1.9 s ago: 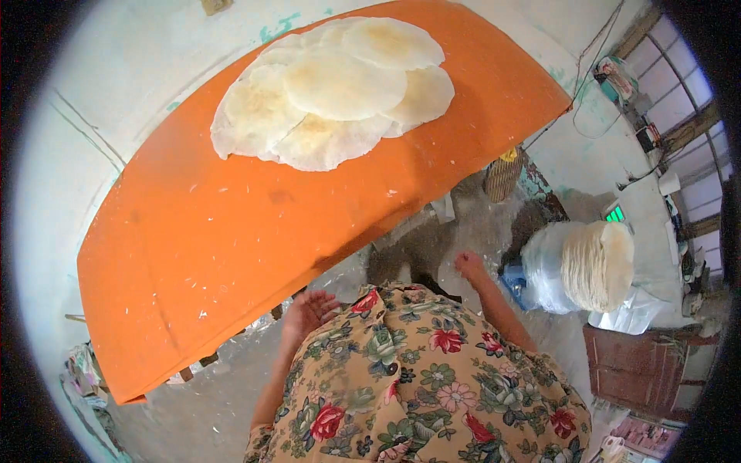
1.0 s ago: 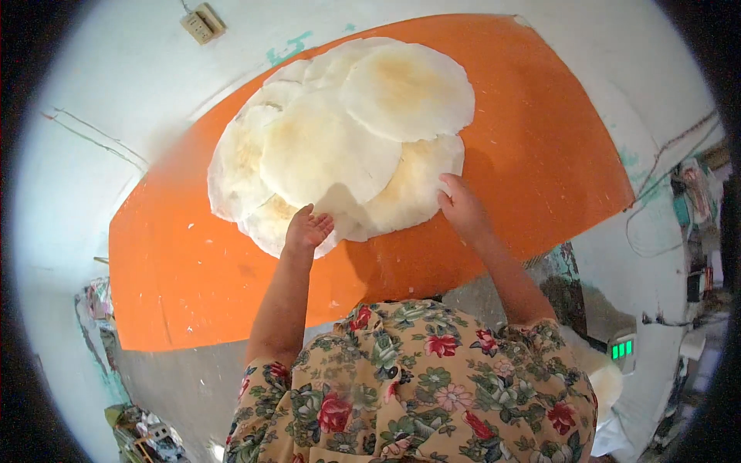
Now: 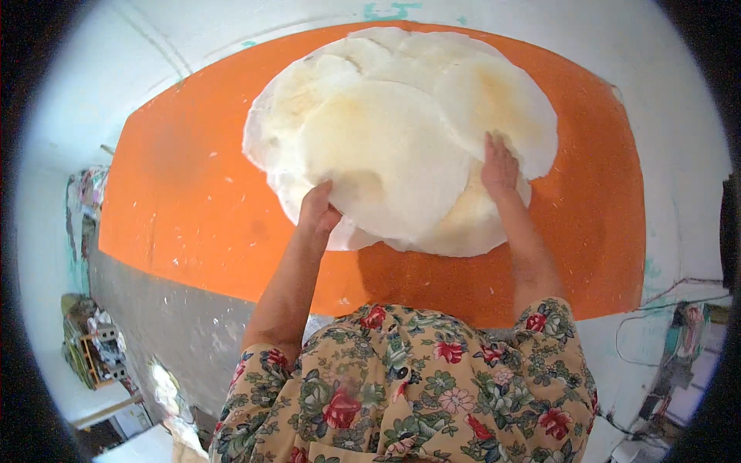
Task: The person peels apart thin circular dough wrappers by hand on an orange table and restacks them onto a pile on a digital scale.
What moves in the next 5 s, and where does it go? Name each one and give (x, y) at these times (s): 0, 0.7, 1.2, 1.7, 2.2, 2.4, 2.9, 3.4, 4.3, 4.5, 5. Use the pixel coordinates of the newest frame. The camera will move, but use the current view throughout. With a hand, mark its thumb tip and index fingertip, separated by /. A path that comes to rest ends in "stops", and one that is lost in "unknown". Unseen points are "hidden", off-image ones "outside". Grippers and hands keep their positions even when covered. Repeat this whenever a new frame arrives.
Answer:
thin round dough wrapper: (386, 160) (231, 162) (229, 209) (231, 211) (224, 218) (154, 243) stops
thin round dough wrapper: (498, 113) (466, 105) (324, 62) (148, 159) stops
thin round dough wrapper: hidden (346, 108) (346, 108) (350, 102) (373, 105) (357, 78) (168, 211) stops
thin round dough wrapper: hidden hidden hidden hidden hidden hidden (404, 168) (414, 168) (434, 177) (445, 145) (483, 199)
left hand: (326, 178)/(335, 171) (173, 203)/(181, 194) (210, 255)/(215, 249) (204, 262)/(209, 255) (207, 277)/(211, 275) (211, 277)/(216, 277) (215, 276)/(221, 274) (216, 274)/(218, 275) (248, 253)/(238, 241) (242, 252)/(228, 242) (232, 256)/(219, 248)
right hand: (486, 160)/(487, 135) (491, 143)/(492, 136) (257, 6)/(268, 0) (286, 135)/(285, 107) (319, 142)/(326, 134) (287, 106)/(293, 102) (373, 160)/(386, 137) (479, 211)/(483, 207) (531, 182)/(533, 173) (555, 141)/(564, 132) (526, 208)/(546, 204)

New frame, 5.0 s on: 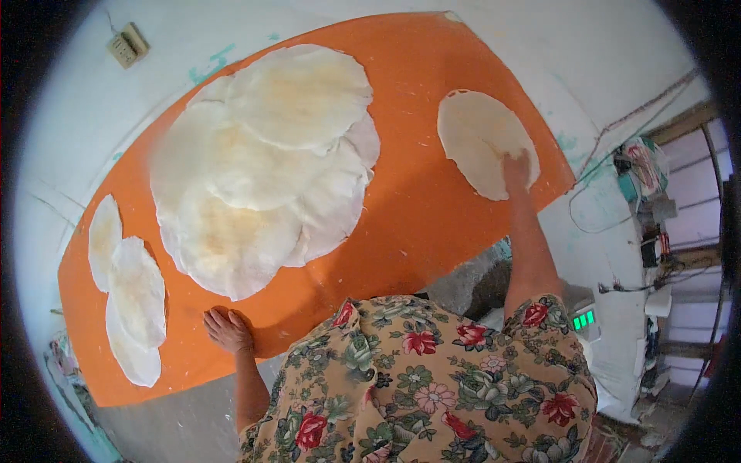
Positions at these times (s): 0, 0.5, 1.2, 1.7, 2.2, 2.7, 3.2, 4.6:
thin round dough wrapper: (486, 145) (515, 137) stops
thin round dough wrapper: (303, 96) (307, 51) (457, 26) (459, 64) stops
thin round dough wrapper: (266, 162) (266, 162) (266, 162) (263, 112) (267, 111) (296, 84) (485, 63) (532, 100)
thin round dough wrapper: (229, 235) (229, 235) (229, 235) (229, 235) (229, 235) (229, 235) (229, 235) (161, 191)
right hand: (500, 151)/(512, 142) (308, 126)/(312, 98) (492, 53)/(519, 55) (287, 185)/(272, 153) (298, 169)/(273, 151) (304, 110)/(300, 105) (517, 107)/(508, 102) (155, 147)/(158, 147)

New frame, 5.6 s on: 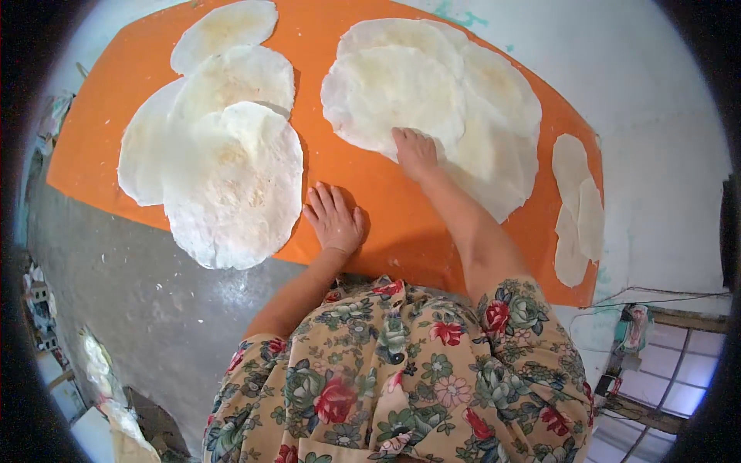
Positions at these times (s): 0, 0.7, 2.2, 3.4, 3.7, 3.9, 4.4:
thin round dough wrapper: (394, 98) (354, 89) (300, 87) stops
thin round dough wrapper: hidden hidden (562, 234) (557, 213) stops
thin round dough wrapper: hidden hidden (429, 129) (444, 53) (321, 159) (317, 166) (317, 166)
left hand: (354, 209)/(331, 187) (359, 219)/(348, 206) (358, 237)/(350, 214) (366, 239)/(357, 216) (368, 247)/(365, 227) (371, 243)/(365, 222) (367, 249)/(362, 230)
right hand: (403, 145)/(397, 135) (398, 44)/(389, 38) (533, 228)/(541, 231) (408, 86)/(401, 75) (342, 220)/(335, 209) (377, 179)/(374, 159) (420, 101)/(414, 91)

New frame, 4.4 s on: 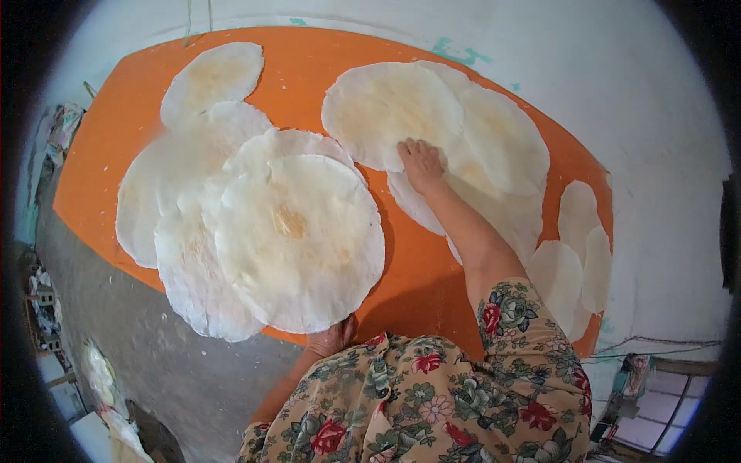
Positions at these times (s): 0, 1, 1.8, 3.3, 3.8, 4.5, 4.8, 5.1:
thin round dough wrapper: (391, 113) (264, 117) stops
thin round dough wrapper: hidden (414, 104) (419, 87) (562, 172) (569, 229) stops
thin round dough wrapper: (500, 214) (500, 214) (500, 214) (500, 214) (480, 208) (429, 194) (304, 231) (304, 231)
left hand: (350, 323)/(345, 305) (346, 329)/(340, 312) (347, 332)/(341, 315) (320, 316)/(315, 304) (319, 315)/(312, 306) (346, 307)/(338, 289) (347, 307)/(342, 289) (340, 311)/(334, 293)
right hand: (410, 161)/(404, 148) (393, 140)/(411, 115) (438, 122)/(440, 119) (583, 198)/(583, 194) (433, 243)/(456, 220) (461, 111)/(449, 92) (414, 195)/(419, 173) (429, 218)/(428, 196)

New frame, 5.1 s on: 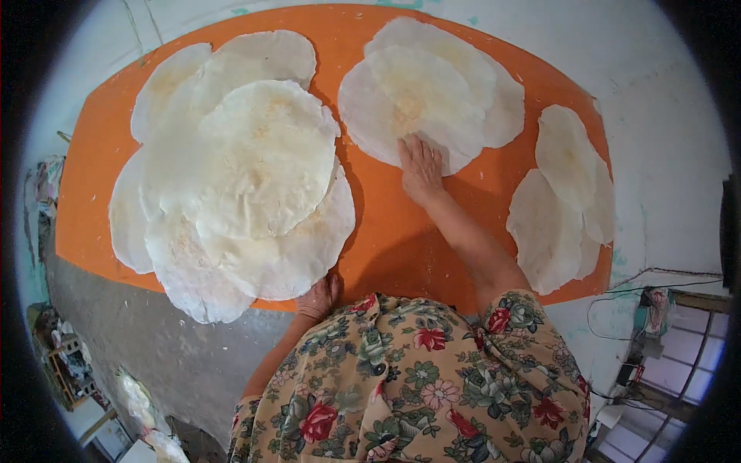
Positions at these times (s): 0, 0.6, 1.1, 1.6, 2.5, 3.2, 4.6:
thin round dough wrapper: (411, 110) (360, 69) (232, 152) (267, 87) (267, 87) hidden hidden
thin round dough wrapper: (438, 52) (438, 52) (438, 52) (438, 52) (434, 63) (264, 148) (264, 148)
thin round dough wrapper: (504, 106) (504, 106) (504, 106) (504, 106) (504, 106) (483, 91) (444, 174)
right hand: (411, 163)/(406, 140) (376, 100)/(366, 92) (264, 115)/(266, 113) (364, 96)/(381, 74) (438, 106)/(433, 97) (429, 98)/(431, 93) (486, 220)/(486, 209)

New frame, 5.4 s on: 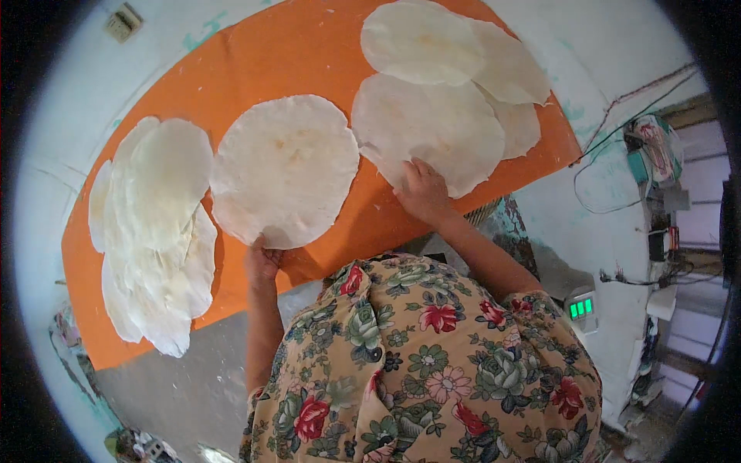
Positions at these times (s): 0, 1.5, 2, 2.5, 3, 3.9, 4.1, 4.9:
thin round dough wrapper: (428, 133) (281, 140) (306, 176) (307, 175) (278, 186) (253, 186) (264, 184) (264, 184)
thin round dough wrapper: (421, 43) (421, 43) (421, 43) (421, 43) (421, 43) (421, 43) (379, 69) (299, 47)
thin round dough wrapper: (285, 171) (307, 196) hidden hidden hidden hidden hidden hidden
left hand: (258, 233)/(264, 227) (285, 237)/(292, 232) (275, 238)/(292, 231) (284, 228)/(306, 223) (221, 223)/(231, 212) (285, 239)/(278, 211) (302, 242)/(286, 208) (316, 247)/(282, 206)
right hand: (398, 187)/(405, 165) (317, 192)/(309, 187) (322, 238)/(311, 231) (323, 245)/(316, 239) (406, 182)/(401, 181) (413, 151)/(409, 140) (413, 136)/(406, 116) (292, 13)/(299, 14)

